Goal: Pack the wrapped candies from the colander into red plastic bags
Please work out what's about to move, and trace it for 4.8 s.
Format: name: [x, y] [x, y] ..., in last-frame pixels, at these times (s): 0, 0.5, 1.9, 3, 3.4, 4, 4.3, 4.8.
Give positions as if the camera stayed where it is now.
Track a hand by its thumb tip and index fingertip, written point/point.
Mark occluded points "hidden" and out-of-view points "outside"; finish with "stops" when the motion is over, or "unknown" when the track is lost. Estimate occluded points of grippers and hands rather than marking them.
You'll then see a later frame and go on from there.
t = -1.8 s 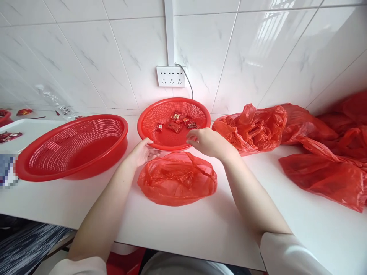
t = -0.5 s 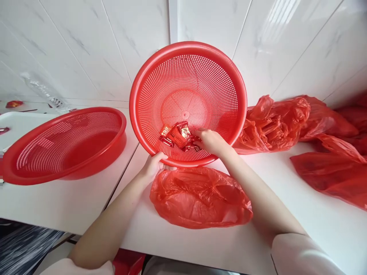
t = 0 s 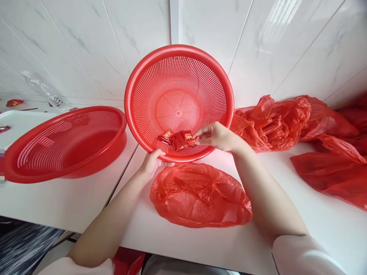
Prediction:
red plastic colander: [179, 103] [181, 105] [181, 104] [195, 113] [193, 113] [186, 106] [192, 113] [187, 108]
small red and gold candy: [204, 135] [191, 185] stops
red candy with cream label: [188, 137] [188, 137] [181, 149] [195, 208] stops
orange-red candy with gold lettering: [167, 134] [167, 134] [167, 134] [180, 152] [177, 151] [190, 195] stops
red and gold candy packet: hidden hidden hidden hidden hidden hidden [188, 142] [191, 135]
left hand: [166, 153]/[169, 154] [168, 154]/[173, 155] [169, 154]/[175, 154] [177, 161]/[180, 159] [175, 159]/[180, 154] [170, 155]/[173, 156] [172, 157]/[173, 158] [169, 155]/[172, 157]
right hand: [196, 143]/[192, 140] [193, 168]/[188, 173] [186, 153]/[184, 148] [179, 154]/[176, 153] [180, 153]/[177, 155] [187, 149]/[186, 146] [189, 149]/[185, 141] [193, 124]/[189, 129]

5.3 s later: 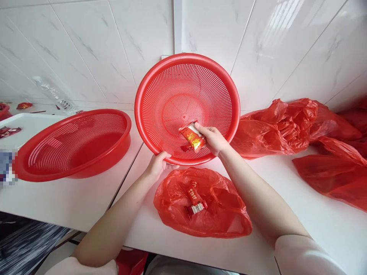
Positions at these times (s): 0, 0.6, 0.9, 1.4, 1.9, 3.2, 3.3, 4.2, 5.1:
red plastic colander: [187, 109] [186, 110] [190, 111] [189, 113] [190, 112] [187, 111] [188, 111] [188, 110] [178, 107]
red and gold candy packet: [193, 138] [196, 158] [184, 195] stops
white and dark wrapped candy: [194, 128] [190, 145] [184, 185] stops
dark red wrapped candy: hidden hidden [188, 147] [185, 150] [183, 206] stops
red and white candy packet: hidden hidden hidden hidden [197, 149] [197, 222] stops
shiny red candy packet: hidden hidden hidden hidden hidden [196, 143] [195, 146] [189, 148] [197, 208]
left hand: [172, 154]/[174, 155] [171, 155]/[175, 155] [172, 155]/[174, 158] [173, 156]/[177, 156] [172, 156]/[174, 158] [171, 155]/[172, 157] [171, 155]/[171, 158] [171, 155]/[175, 155] [163, 149]/[170, 148]
right hand: [195, 126]/[193, 133] [189, 140]/[199, 152] [191, 149]/[187, 147] [188, 152]/[187, 155] [202, 150]/[195, 150] [200, 148]/[195, 143] [198, 151]/[192, 149] [191, 147]/[189, 145] [208, 149]/[205, 131]

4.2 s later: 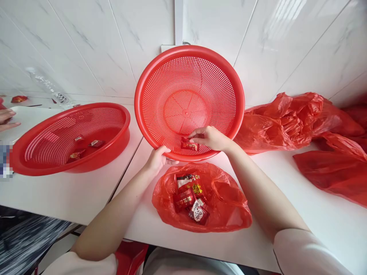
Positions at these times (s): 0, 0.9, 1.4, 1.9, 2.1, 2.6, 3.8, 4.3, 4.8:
red plastic colander: [189, 103] [179, 99] [209, 63] [237, 46] [232, 49] [224, 57] hidden [54, 150] [52, 148]
red plastic colander: [72, 139] [72, 139] [72, 139] [66, 140] [64, 139] [74, 134] hidden hidden [190, 112]
shiny red candy packet: [189, 143] [197, 202] stops
left hand: [171, 150]/[175, 149] [163, 143]/[169, 143] [157, 137]/[142, 120] [139, 138]/[116, 128] [134, 136]/[117, 131] [135, 135]/[120, 132] unknown
right hand: [191, 142]/[189, 140] [208, 144]/[206, 125] [235, 108]/[249, 96] [253, 103]/[266, 89] [251, 104]/[262, 91] [242, 108]/[256, 95] [158, 146]/[161, 129] [111, 158]/[118, 145] [179, 161]/[171, 161]

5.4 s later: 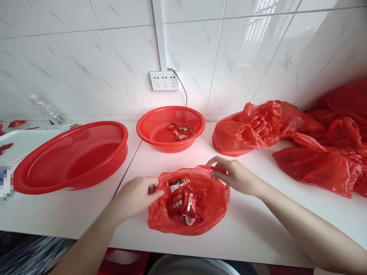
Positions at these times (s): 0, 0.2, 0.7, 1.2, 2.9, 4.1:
red plastic bag: [189, 200] [189, 169] [194, 149] [200, 149] [195, 168] [189, 163]
left hand: [162, 190]/[155, 198] [140, 121]/[145, 124] [144, 114]/[149, 119] [152, 105]/[151, 101] [220, 170]/[221, 156] [187, 125]/[209, 129]
right hand: [214, 171]/[209, 166] [247, 107]/[247, 107] [254, 109]/[239, 99] [258, 101]/[253, 104] [209, 145]/[198, 145] unknown

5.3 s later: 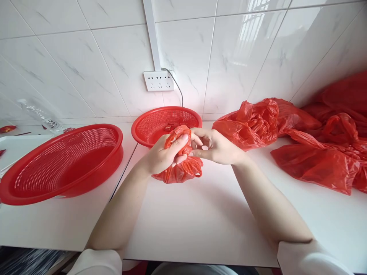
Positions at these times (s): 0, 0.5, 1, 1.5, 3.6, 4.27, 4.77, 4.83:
red plastic bag: [181, 162] [187, 154] [189, 161] [193, 154] hidden hidden hidden hidden
red plastic bag: hidden hidden hidden hidden hidden [244, 124] [274, 115] [275, 113]
bundle of red plastic bags: [249, 125] [249, 125] [249, 125] [249, 125] hidden [240, 137] [223, 126] [220, 127]
left hand: [191, 134]/[202, 146] [181, 123]/[190, 127] [181, 125]/[185, 136] [166, 128]/[158, 142] [184, 138]/[183, 142] [234, 149]/[224, 141] [213, 143]/[215, 139] [213, 142]/[217, 134]
right hand: [192, 155]/[192, 149] [194, 148]/[188, 143] [202, 125]/[206, 131] unknown

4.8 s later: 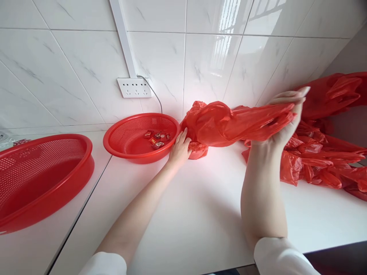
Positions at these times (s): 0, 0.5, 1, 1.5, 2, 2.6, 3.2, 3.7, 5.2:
red plastic bag: [235, 125] [191, 151] [148, 165] [146, 150] [152, 155] [156, 157] [164, 160] [175, 177] [198, 158]
bundle of red plastic bags: [196, 136] [198, 135] [198, 135] [198, 135] [202, 128] [210, 125] stops
small crumpled red plastic bag: hidden hidden [230, 134] [243, 182] stops
left hand: [191, 150]/[194, 142] [198, 154]/[200, 138] [140, 129]/[151, 130] [140, 129]/[143, 127] [147, 128]/[151, 124] [154, 129]/[158, 127] [162, 161]/[160, 150] [163, 199]/[187, 178] unknown
right hand: [310, 87]/[285, 94] [222, 122]/[188, 118] [189, 141]/[183, 140] [228, 128]/[231, 123] [193, 146]/[190, 144] [177, 142]/[177, 148] [185, 128]/[185, 137] [188, 126]/[189, 135] [226, 122]/[230, 112]

